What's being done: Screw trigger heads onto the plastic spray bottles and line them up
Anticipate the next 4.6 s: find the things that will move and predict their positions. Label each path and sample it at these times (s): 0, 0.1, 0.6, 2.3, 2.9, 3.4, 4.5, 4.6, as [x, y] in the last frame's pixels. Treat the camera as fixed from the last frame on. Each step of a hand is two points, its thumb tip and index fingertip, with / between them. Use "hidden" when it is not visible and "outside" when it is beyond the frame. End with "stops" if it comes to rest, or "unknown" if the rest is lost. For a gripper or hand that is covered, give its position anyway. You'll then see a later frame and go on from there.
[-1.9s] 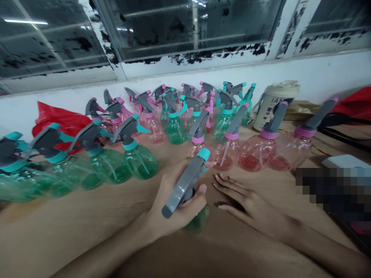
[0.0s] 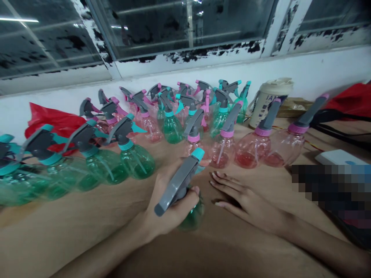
left hand: [193, 186]/[199, 177] [193, 186]/[199, 173] [193, 186]/[204, 166] [192, 182]/[195, 169] [193, 182]/[200, 165] unknown

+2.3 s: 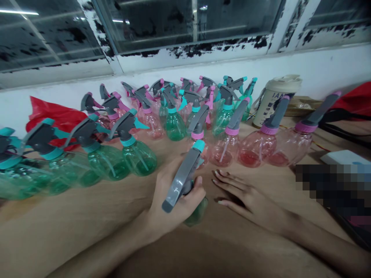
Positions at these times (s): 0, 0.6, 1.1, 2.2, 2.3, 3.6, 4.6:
green spray bottle with grey and teal trigger: [190, 189] [191, 189] hidden [189, 188] [189, 188] hidden [162, 162]
right hand: [223, 204]/[213, 180] [223, 203]/[214, 180] [223, 204]/[213, 180] [223, 204]/[213, 180] [223, 204]/[213, 180] [210, 218]/[208, 178] [159, 180]/[173, 156]

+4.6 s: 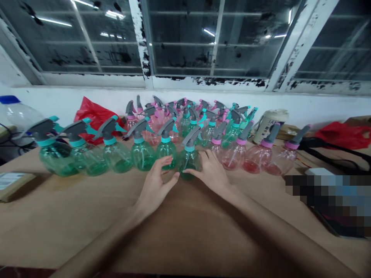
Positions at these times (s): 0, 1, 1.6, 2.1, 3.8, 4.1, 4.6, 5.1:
green spray bottle with grey and teal trigger: [190, 156] [190, 144] stops
pink spray bottle with grey and pink trigger: [216, 147] [216, 147] [216, 154] [221, 185] hidden [217, 169] stops
left hand: [177, 172]/[173, 158] [185, 179]/[184, 168] [207, 167]/[204, 157] [236, 173]/[232, 155] unknown
right hand: [186, 170]/[196, 153] [218, 154]/[224, 148] [212, 160]/[222, 151] [214, 213]/[218, 181] [235, 202]/[227, 180] stops

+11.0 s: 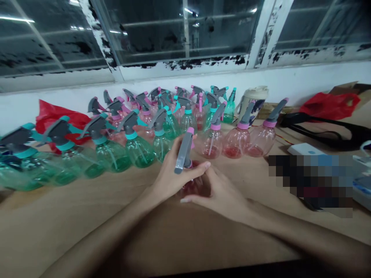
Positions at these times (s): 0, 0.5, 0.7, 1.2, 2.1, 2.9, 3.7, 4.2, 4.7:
pink spray bottle with grey and pink trigger: [188, 170] [188, 157] [190, 146] [188, 137] [187, 133] stops
pink spray bottle with grey and pink trigger: [214, 134] [214, 134] [214, 134] [214, 134] [213, 134] [203, 171] [191, 170] [183, 170] [185, 169]
left hand: [207, 163]/[195, 135] [174, 199]/[174, 176] [173, 206]/[177, 186] [176, 194]/[182, 180] [199, 172]/[208, 166] [215, 165]/[209, 144] unknown
right hand: [188, 199]/[192, 169] [187, 173]/[194, 153] [186, 159]/[196, 142] [184, 148]/[195, 133] [209, 138]/[218, 126] [197, 192]/[203, 168] [208, 183]/[203, 166] stops

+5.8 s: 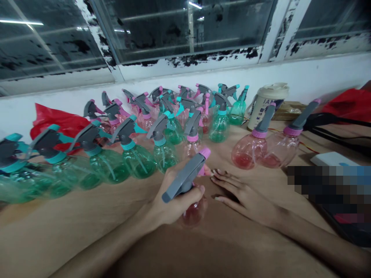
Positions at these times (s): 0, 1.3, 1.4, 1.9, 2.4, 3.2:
left hand: [201, 186]/[204, 179] [200, 187]/[209, 181] [199, 188]/[210, 179] [198, 185]/[206, 177] [199, 184]/[208, 170] [198, 187]/[205, 177]

